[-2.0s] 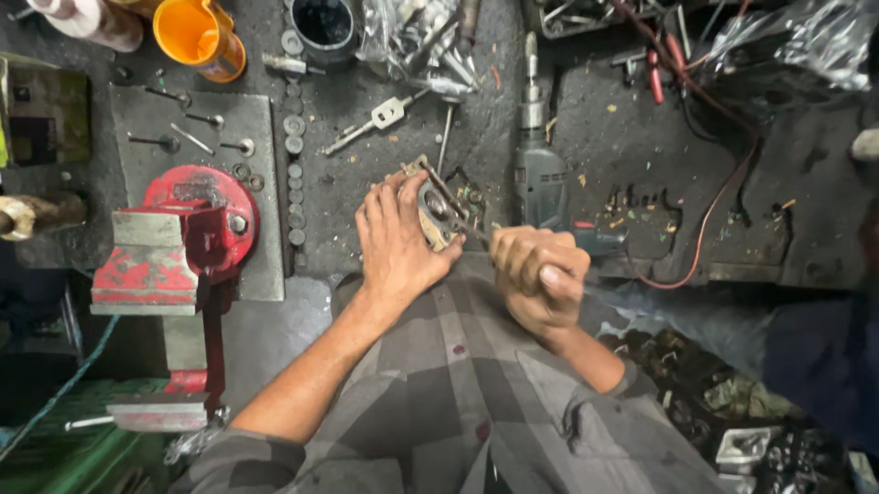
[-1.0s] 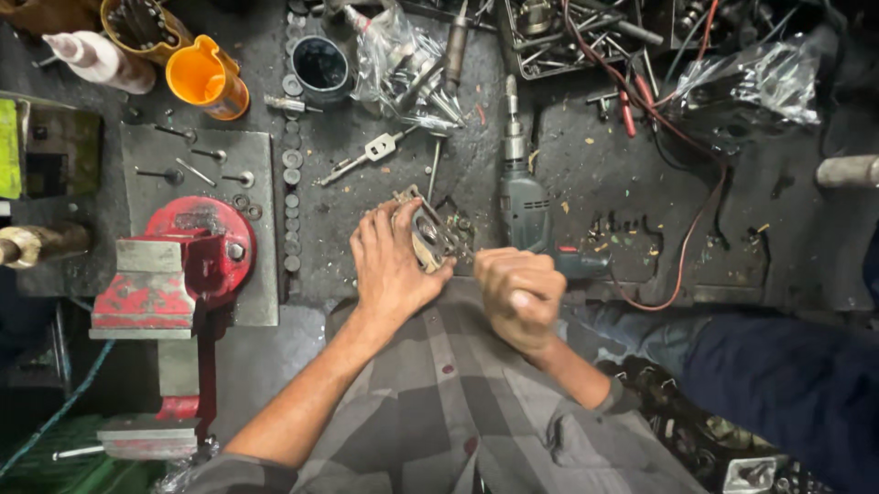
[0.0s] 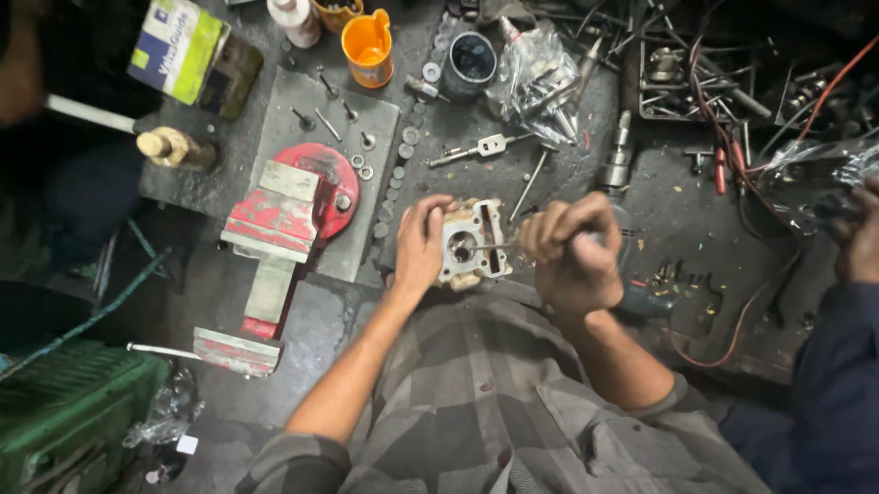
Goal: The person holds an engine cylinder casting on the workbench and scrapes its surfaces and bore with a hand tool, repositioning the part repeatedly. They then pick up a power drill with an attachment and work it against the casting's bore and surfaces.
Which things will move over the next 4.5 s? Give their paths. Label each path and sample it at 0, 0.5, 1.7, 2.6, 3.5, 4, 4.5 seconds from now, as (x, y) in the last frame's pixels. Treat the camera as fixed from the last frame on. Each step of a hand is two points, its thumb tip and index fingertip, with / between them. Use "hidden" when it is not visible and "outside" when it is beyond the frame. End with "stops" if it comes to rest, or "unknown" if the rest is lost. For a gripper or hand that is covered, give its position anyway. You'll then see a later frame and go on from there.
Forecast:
green-handled screwdriver: (527, 244) (515, 204) (523, 237) hidden hidden (519, 242) (588, 255)
left hand: (437, 210)/(445, 199) (443, 206)/(451, 196) (461, 203)/(448, 192) (497, 188)/(487, 177) (490, 197)/(483, 190) (481, 204)/(476, 198) (440, 251)/(419, 230)
right hand: (578, 242)/(563, 236) (595, 154)/(563, 175) (541, 215)/(530, 238) (457, 230)/(456, 224) (470, 252)/(480, 248) (540, 224)/(533, 234) (642, 251)/(631, 269)

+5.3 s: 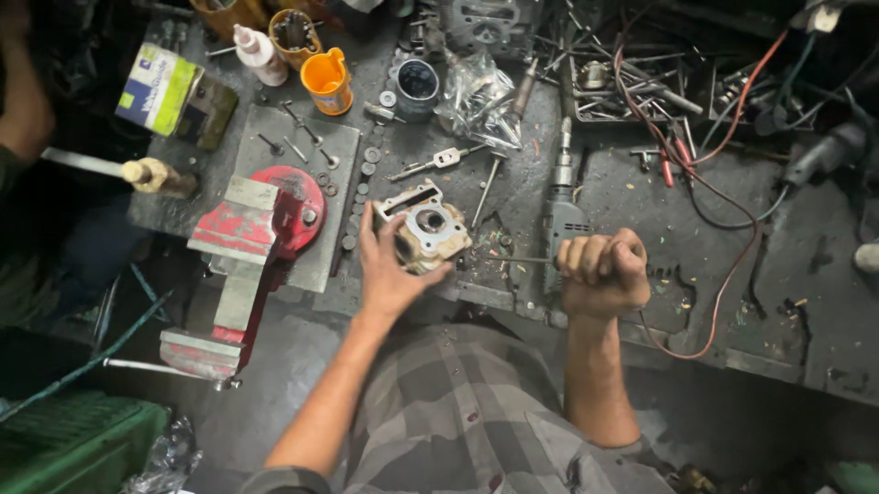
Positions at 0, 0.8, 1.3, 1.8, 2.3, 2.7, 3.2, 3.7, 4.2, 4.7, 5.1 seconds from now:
metal engine cylinder casting: (424, 229) (458, 241) (423, 243) (423, 230) (420, 225) (422, 226) (426, 231) (429, 230) (444, 253) stops
green-handled screwdriver: (558, 261) (558, 288) (540, 278) (449, 253) (436, 250) (433, 257) (452, 252) (423, 260) (462, 276) (459, 272) (456, 284)
left hand: (449, 270)/(400, 212) (430, 272)/(443, 222) (432, 265)/(388, 218) (436, 247)/(402, 217) (434, 239)/(400, 212) (437, 237)/(402, 210) (442, 241)/(405, 218) (440, 248)/(409, 217) (450, 301)/(447, 207) (448, 296)/(455, 213) (462, 289)/(436, 216)
right hand: (624, 249)/(610, 269) (634, 287)/(614, 302) (601, 301)/(585, 306) (469, 278)/(493, 281) (447, 294)/(467, 294) (431, 311)/(467, 306) (463, 284)/(483, 287) (420, 291)/(439, 292) (463, 314)/(485, 312) (464, 318)/(488, 314) (453, 325)/(476, 319)

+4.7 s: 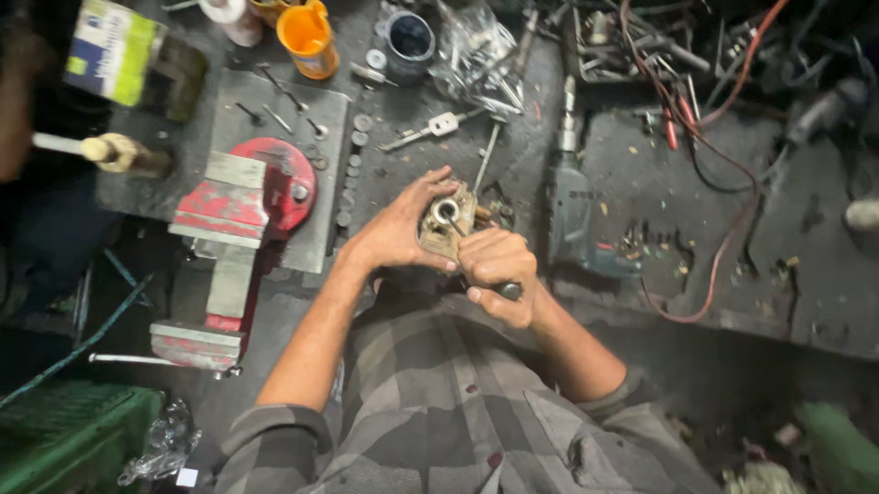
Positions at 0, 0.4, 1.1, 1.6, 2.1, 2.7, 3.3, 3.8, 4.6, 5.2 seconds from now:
green-handled screwdriver: (471, 247) (468, 259) (478, 270) (468, 275) (468, 274) (478, 265) (472, 274) (487, 260) (512, 227) (523, 214)
left hand: (452, 270)/(457, 183) (466, 262)/(436, 187) (470, 268)/(428, 174) (487, 256)/(424, 178) (483, 259)/(425, 177) (463, 280)/(427, 175) (448, 255)/(420, 186) (448, 256)/(420, 188) (454, 257)/(415, 199) (454, 257)/(416, 198)
right hand: (478, 295)/(502, 289) (467, 303)/(490, 296) (484, 323)/(502, 312) (466, 336)/(490, 323) (471, 340)/(498, 328) (477, 315)/(492, 309) (481, 330)/(502, 323) (505, 310)/(523, 305) (560, 235)/(550, 210) (583, 219)/(584, 199)

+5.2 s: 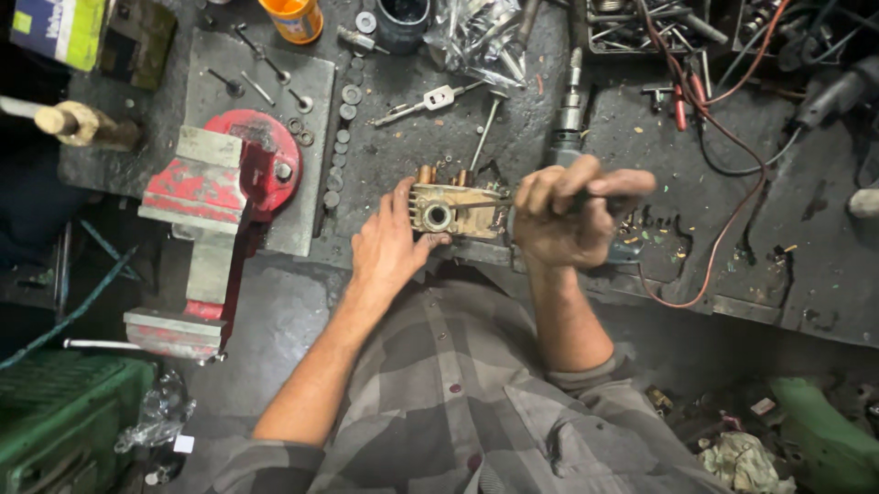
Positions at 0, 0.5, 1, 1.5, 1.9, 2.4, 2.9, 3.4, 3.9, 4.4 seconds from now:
metal engine cylinder casting: (455, 213) (444, 212) (445, 209) (438, 197) (438, 190) (445, 197) (477, 202) (484, 196) (468, 196) (463, 196)
green-handled screwdriver: (522, 202) (491, 209) (498, 213) (611, 289) (548, 221) (518, 197) (510, 184) (550, 175) (536, 170) (535, 172)
left hand: (447, 241)/(408, 177) (447, 242)/(406, 175) (448, 238)/(414, 169) (451, 223)/(410, 173) (451, 222)/(409, 175) (459, 228)/(413, 181) (498, 238)/(455, 163) (491, 232)/(466, 159) (477, 233)/(447, 163) (471, 231)/(439, 163)
right hand: (586, 209)/(588, 187) (508, 227)/(514, 206) (543, 229)/(559, 184) (698, 377)/(676, 325) (659, 279)/(634, 232) (590, 220)/(575, 178) (583, 214)/(576, 164) (608, 223)/(601, 178) (614, 205)/(600, 165) (594, 214)/(584, 181)

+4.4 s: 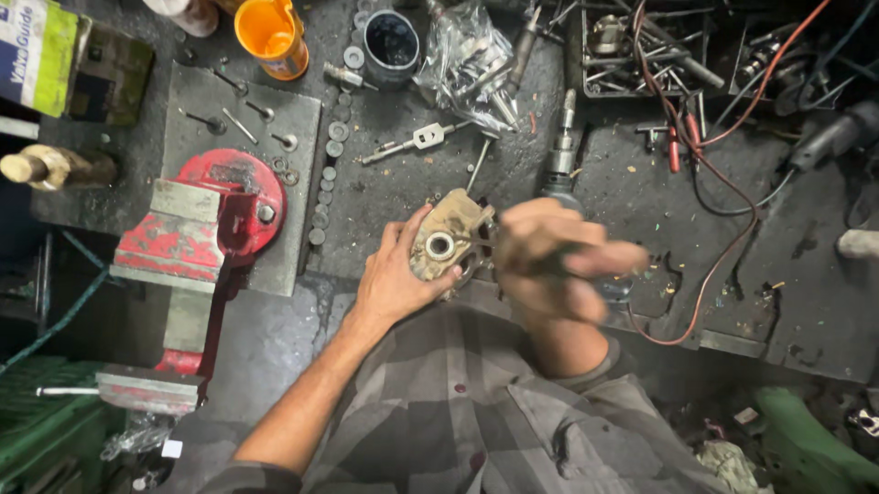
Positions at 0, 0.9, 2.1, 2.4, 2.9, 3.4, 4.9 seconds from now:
metal engine cylinder casting: (450, 239) (442, 237) (439, 236) (434, 231) (451, 256) (467, 265) (439, 241)
green-handled screwdriver: (519, 252) (504, 256) (490, 246) (469, 244) (500, 256) (529, 266) (480, 248)
left hand: (458, 275)/(427, 204) (456, 264)/(413, 201) (456, 269)/(408, 207) (454, 266)/(406, 205) (444, 305)/(417, 196) (454, 310)/(477, 210) (450, 263)/(427, 182)
right hand: (578, 303)/(569, 267) (521, 297)/(529, 274) (493, 255)/(542, 258) (487, 260)/(542, 245) (486, 266)/(528, 241) (522, 279)/(564, 256) (508, 273)/(547, 268)

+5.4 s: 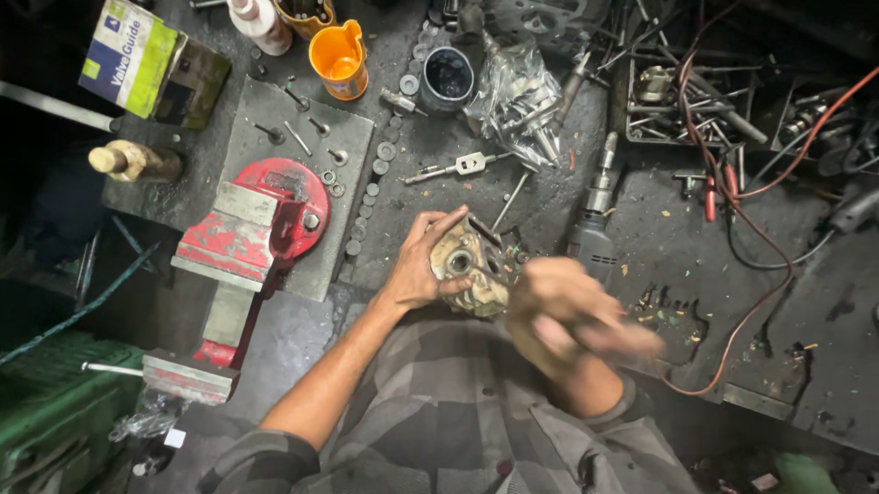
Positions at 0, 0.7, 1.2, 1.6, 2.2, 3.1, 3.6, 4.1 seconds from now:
metal engine cylinder casting: (470, 263) (469, 272) (474, 275) (485, 283) (487, 285) (437, 261) (449, 259) (457, 275)
green-handled screwdriver: (533, 301) (513, 287) (515, 292) (558, 296) (573, 310) (580, 312) (529, 309) (530, 291)
left hand: (474, 285)/(462, 208) (473, 303)/(467, 221) (485, 299)/(476, 221) (486, 304)/(480, 236) (494, 309)/(489, 246) (466, 296)/(434, 220) (484, 284)/(440, 227) (458, 309)/(454, 246)
right hand: (525, 308)/(556, 311) (507, 306)/(554, 300) (509, 307)/(558, 305) (588, 310)/(634, 305) (624, 333)/(634, 317) (642, 373)/(661, 300) (554, 344)/(559, 297) (634, 322)/(590, 281)

